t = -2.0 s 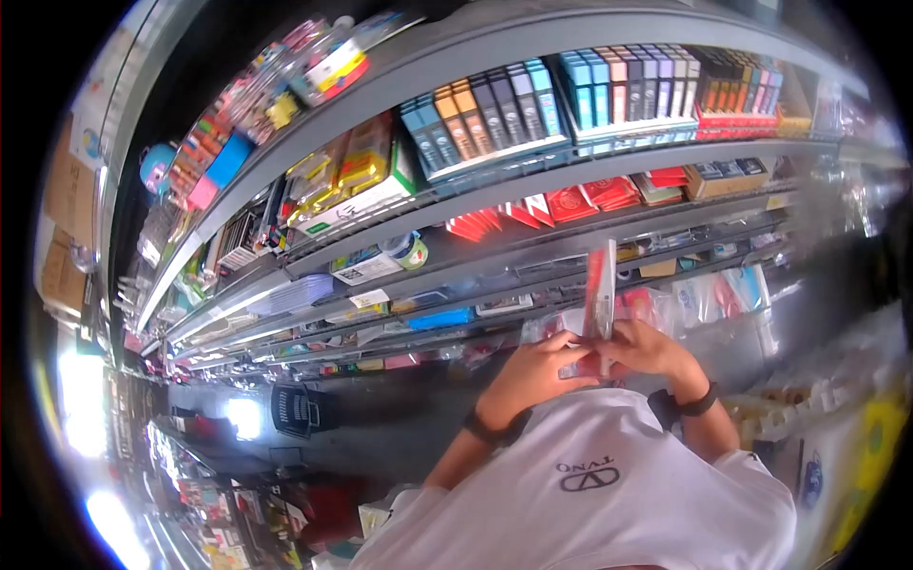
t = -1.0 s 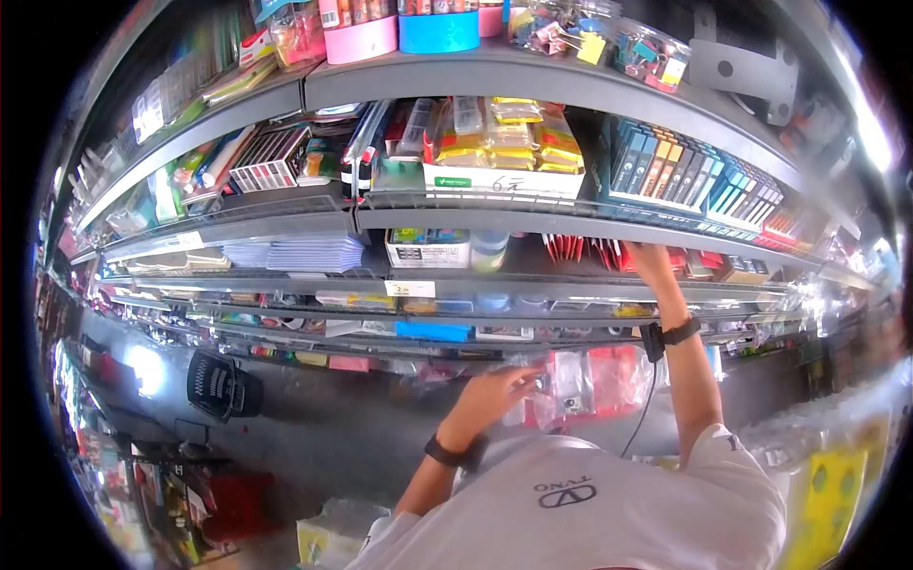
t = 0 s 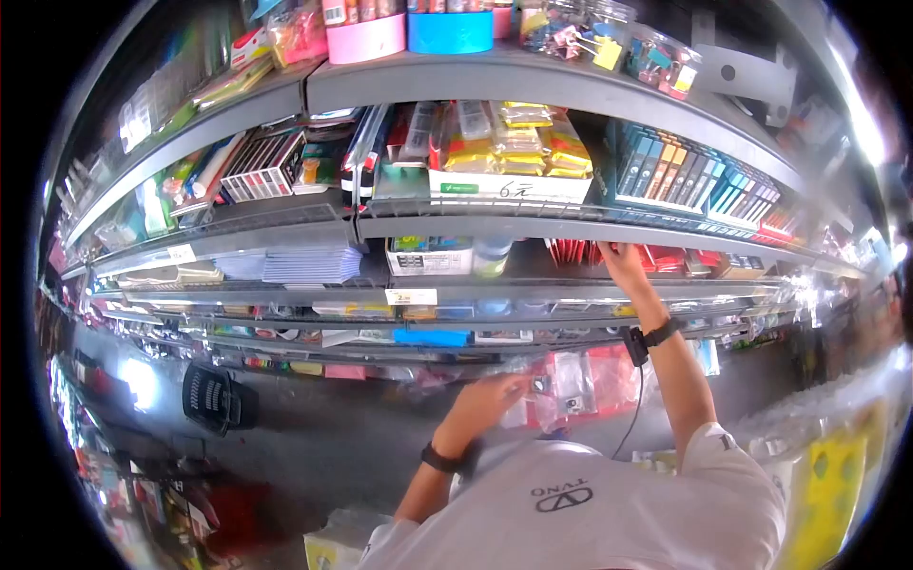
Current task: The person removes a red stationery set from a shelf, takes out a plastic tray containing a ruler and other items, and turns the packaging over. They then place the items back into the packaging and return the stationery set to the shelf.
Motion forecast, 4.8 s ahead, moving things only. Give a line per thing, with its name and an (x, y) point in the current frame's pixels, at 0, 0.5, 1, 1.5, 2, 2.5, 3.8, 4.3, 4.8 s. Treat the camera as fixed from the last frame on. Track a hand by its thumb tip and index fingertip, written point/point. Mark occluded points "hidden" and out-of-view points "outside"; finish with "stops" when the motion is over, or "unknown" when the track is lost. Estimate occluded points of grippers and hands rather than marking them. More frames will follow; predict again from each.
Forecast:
red stationery set pouch: (602, 252) (609, 255) (614, 255) (629, 256) (618, 254) hidden hidden hidden hidden
red stationery set pouch: hidden hidden hidden hidden hidden (655, 258) (663, 352) (658, 362) (653, 372)
left hand: (525, 393)/(527, 378) (557, 391)/(557, 378) (597, 388)/(595, 373) (614, 383)/(611, 368) (611, 387)/(607, 372) (602, 388)/(601, 376) (644, 335)/(637, 327) (637, 347)/(630, 336) (630, 351)/(623, 337)
right hand: (597, 238)/(600, 230) (607, 256)/(618, 232) (612, 264)/(618, 239) (630, 263)/(640, 233) (623, 265)/(622, 239) (648, 240)/(650, 234) (693, 354)/(693, 342) (688, 357)/(692, 346) (680, 356)/(680, 352)

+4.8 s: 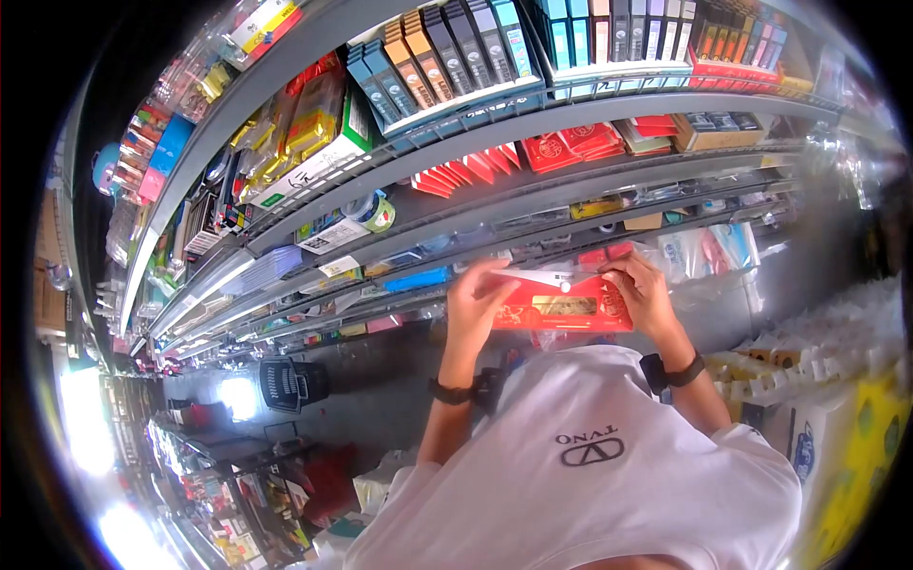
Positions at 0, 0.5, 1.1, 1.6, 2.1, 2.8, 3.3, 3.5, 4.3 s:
red stationery set pouch: (561, 302) (558, 283) (535, 269) (539, 262) (540, 261) (550, 291) (567, 292) (580, 245) (574, 256)
left hand: (515, 282)/(508, 265) (522, 276)/(512, 253) (539, 281)/(539, 265) (560, 299)/(556, 275) (530, 278)/(528, 264) (535, 300)/(529, 305) (528, 275)/(517, 250) (572, 294)/(539, 237) (564, 298)/(546, 245)
right hand: (607, 276)/(609, 270) (590, 292)/(589, 263) (581, 287)/(589, 249) (578, 278)/(577, 249) (587, 266)/(583, 262) (607, 285)/(592, 282) (605, 291)/(596, 277) (603, 290)/(597, 273) (605, 283)/(622, 240)

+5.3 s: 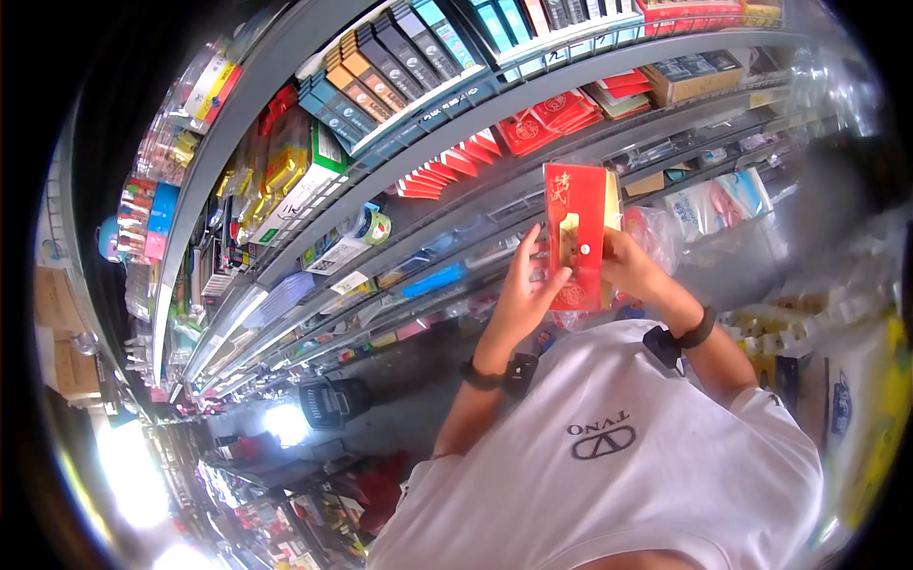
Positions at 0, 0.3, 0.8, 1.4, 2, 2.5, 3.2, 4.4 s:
red stationery set pouch: (579, 237) (557, 244) (503, 251) (529, 250) (546, 245) (541, 255) (512, 263) (548, 264)
clear plastic tray with ruler and stationery: hidden hidden (618, 211) (575, 227) (571, 239) (581, 233) (599, 226) (582, 235)
left hand: (568, 274)/(544, 235) (549, 265)/(550, 256) (491, 260)/(473, 238) (519, 262)/(494, 229) (550, 266)/(545, 256) (545, 262)/(540, 260) (506, 259)/(509, 260) (548, 265)/(546, 266)
right hand: (576, 260)/(565, 241) (588, 264)/(576, 246) (632, 220)/(627, 209) (589, 236)/(586, 228) (579, 252)/(584, 236) (580, 251)/(590, 237) (598, 229)/(607, 226) (579, 248)/(590, 236)

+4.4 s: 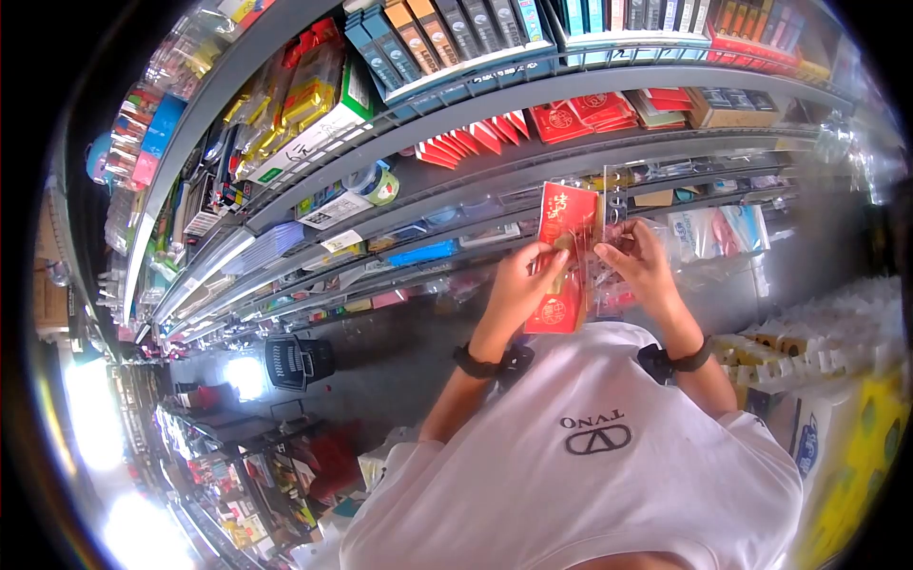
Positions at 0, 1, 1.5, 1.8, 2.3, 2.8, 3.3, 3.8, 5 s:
red stationery set pouch: (562, 256) (577, 247) (519, 250) (518, 252) (529, 249) (544, 249) (577, 250) (532, 241) (568, 261)
clear plastic tray with ruler and stationery: (605, 235) (615, 236) (649, 222) (644, 227) (644, 230) (639, 223) (599, 241) (638, 223) (584, 257)
left hand: (563, 257)/(558, 259) (578, 267)/(573, 261) (513, 246)/(515, 243) (510, 249)/(509, 244) (524, 245)/(522, 245) (544, 247)/(538, 246) (579, 259)/(573, 257) (522, 241)/(524, 233) (562, 258)/(561, 250)
right hand: (601, 247)/(611, 237) (597, 250)/(615, 241) (649, 223)/(649, 225) (654, 217)/(644, 226) (653, 219)/(646, 224) (625, 223)/(631, 229) (584, 238)/(613, 239) (641, 212)/(632, 223) (579, 264)/(573, 252)

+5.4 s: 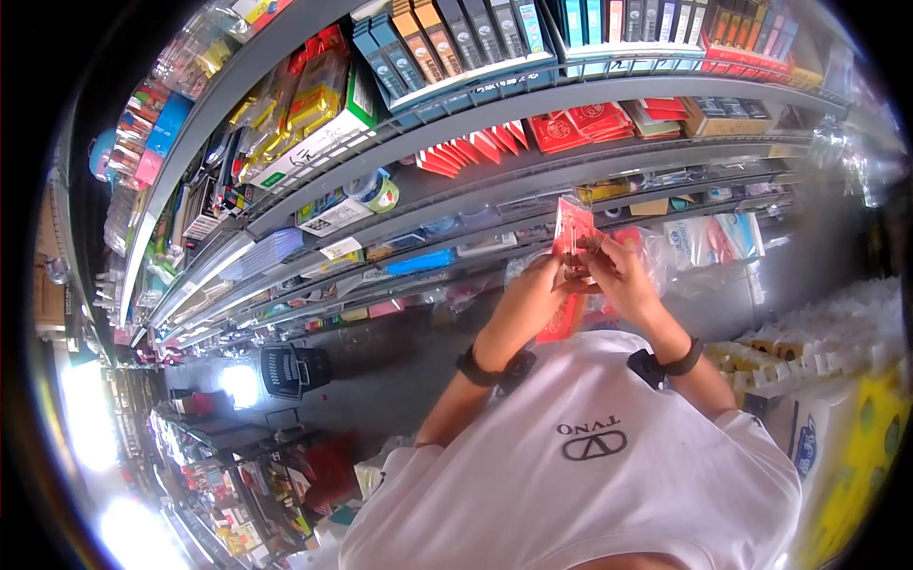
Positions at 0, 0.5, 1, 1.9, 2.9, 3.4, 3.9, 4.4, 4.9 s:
red stationery set pouch: (568, 266) (563, 260) (549, 265) (541, 253) (553, 253) (552, 252) (558, 229) (565, 232) (579, 237)
clear plastic tray with ruler and stationery: (583, 256) (602, 245) (614, 240) (612, 247) (606, 251) (616, 238) (602, 235) hidden hidden
left hand: (575, 278)/(572, 261) (561, 273)/(560, 251) (534, 267)/(538, 245) (537, 262)/(528, 240) (560, 283)/(529, 219) (555, 279)/(525, 221) (578, 267)/(525, 206) (585, 272)/(539, 204) (573, 268)/(552, 207)
right hand: (587, 256)/(576, 249) (605, 233)/(600, 231) (628, 222)/(616, 225) (624, 236)/(613, 225) (616, 238)/(601, 233) (622, 229)/(612, 222) (596, 240)/(602, 225) (584, 243)/(590, 223) (588, 240)/(588, 216)

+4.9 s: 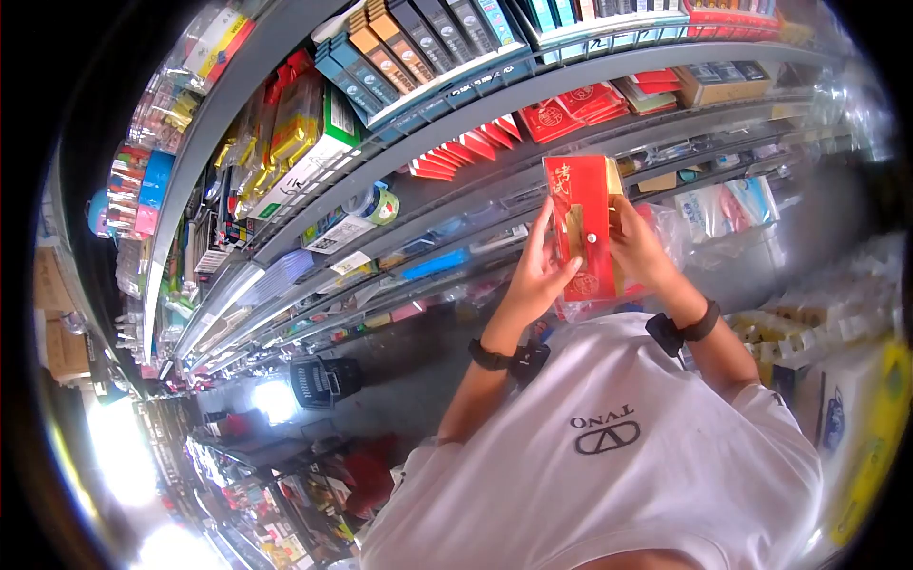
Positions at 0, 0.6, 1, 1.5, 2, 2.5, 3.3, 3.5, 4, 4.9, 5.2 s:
red stationery set pouch: (583, 228) (587, 241) (591, 240) (589, 248) (587, 249) (590, 249) (581, 248) (569, 243) stops
left hand: (579, 262)/(552, 200) (569, 264)/(552, 210) (564, 259)/(552, 213) (563, 264)/(555, 222) (561, 268)/(553, 225) (567, 272)/(557, 225) (569, 268)/(563, 237) (562, 265)/(553, 234) (576, 269)/(565, 245) (554, 292)/(541, 265) (557, 289)/(541, 269)
right hand: (594, 229)/(591, 204) (596, 246)/(592, 236) (607, 240)/(599, 228) (609, 252)/(593, 246) (609, 250)/(600, 245) (613, 255)/(607, 235) (625, 243)/(602, 230) (652, 224)/(640, 211) (598, 269)/(593, 246) (573, 271)/(569, 256) (568, 269)/(565, 251)

